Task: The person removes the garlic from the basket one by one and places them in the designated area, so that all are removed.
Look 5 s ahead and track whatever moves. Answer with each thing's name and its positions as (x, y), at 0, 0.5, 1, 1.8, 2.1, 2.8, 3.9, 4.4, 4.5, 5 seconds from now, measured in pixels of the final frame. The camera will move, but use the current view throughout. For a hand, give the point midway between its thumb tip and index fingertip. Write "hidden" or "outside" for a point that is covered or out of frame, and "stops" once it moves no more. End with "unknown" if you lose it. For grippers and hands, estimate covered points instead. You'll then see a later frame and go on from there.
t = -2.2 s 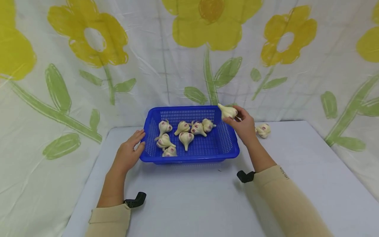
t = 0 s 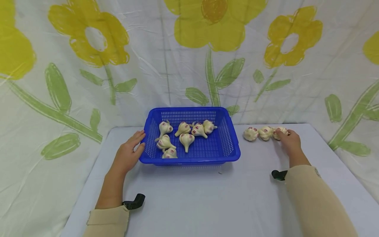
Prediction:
right hand: (282, 130) (284, 127) (257, 105) (192, 116) (187, 127) (184, 139) (184, 143) (184, 144) (183, 143) (184, 138)

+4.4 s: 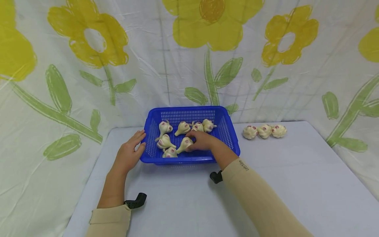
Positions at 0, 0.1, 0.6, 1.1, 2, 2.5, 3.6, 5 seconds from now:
white garlic bulb: (186, 144) (185, 143) (187, 138) (188, 133) (190, 124) (207, 115) (254, 140) (252, 142)
right hand: (183, 143) (183, 142) (184, 137) (183, 132) (187, 121) (206, 112) (255, 137) (251, 138)

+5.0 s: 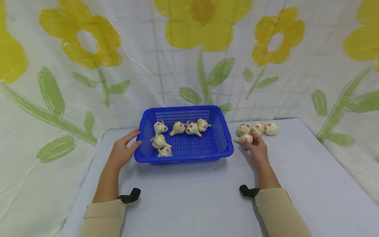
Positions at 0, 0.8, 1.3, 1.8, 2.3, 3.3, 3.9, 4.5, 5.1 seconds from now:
right hand: (245, 136) (244, 136) (244, 136) (244, 136) (247, 135) (175, 128) (162, 142) (162, 152) (161, 151)

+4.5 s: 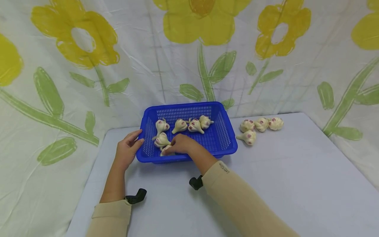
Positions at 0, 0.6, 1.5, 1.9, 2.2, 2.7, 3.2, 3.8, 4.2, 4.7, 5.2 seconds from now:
white garlic bulb: (167, 151) (166, 150) (163, 135) (166, 129) (167, 129) (167, 129) (173, 126) (215, 119) (239, 116) (259, 121) (267, 130)
right hand: (165, 151) (163, 150) (160, 133) (162, 128) (163, 127) (163, 127) (171, 125) (214, 117) (240, 115) (259, 119) (266, 127)

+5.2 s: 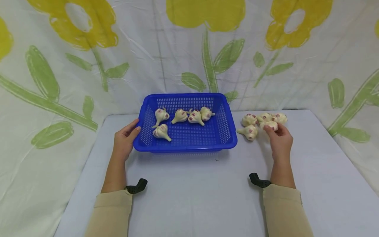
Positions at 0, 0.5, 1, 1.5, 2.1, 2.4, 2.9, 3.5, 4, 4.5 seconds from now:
white garlic bulb: (270, 126) (268, 131) (266, 131) stops
left hand: (136, 123) (136, 123) (136, 122) (137, 122) (143, 132) (144, 133) unknown
right hand: (269, 123) (268, 126) (266, 126) (266, 126) (267, 126) (266, 127) (267, 127) (263, 117) (201, 107) (160, 109)

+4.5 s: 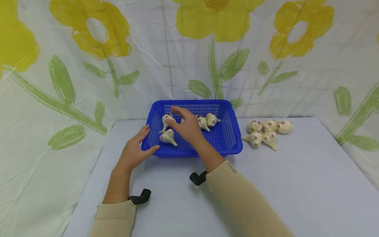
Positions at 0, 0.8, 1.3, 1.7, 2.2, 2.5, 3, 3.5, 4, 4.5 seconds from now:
white garlic bulb: (168, 137) (168, 137) (167, 137) (166, 137) (169, 140) (169, 141) (170, 141) (169, 138) (169, 133) (169, 128)
right hand: (167, 114) (163, 127) (163, 131) (163, 135) (164, 138) (166, 137) (167, 138) (166, 137) (163, 132) (164, 126)

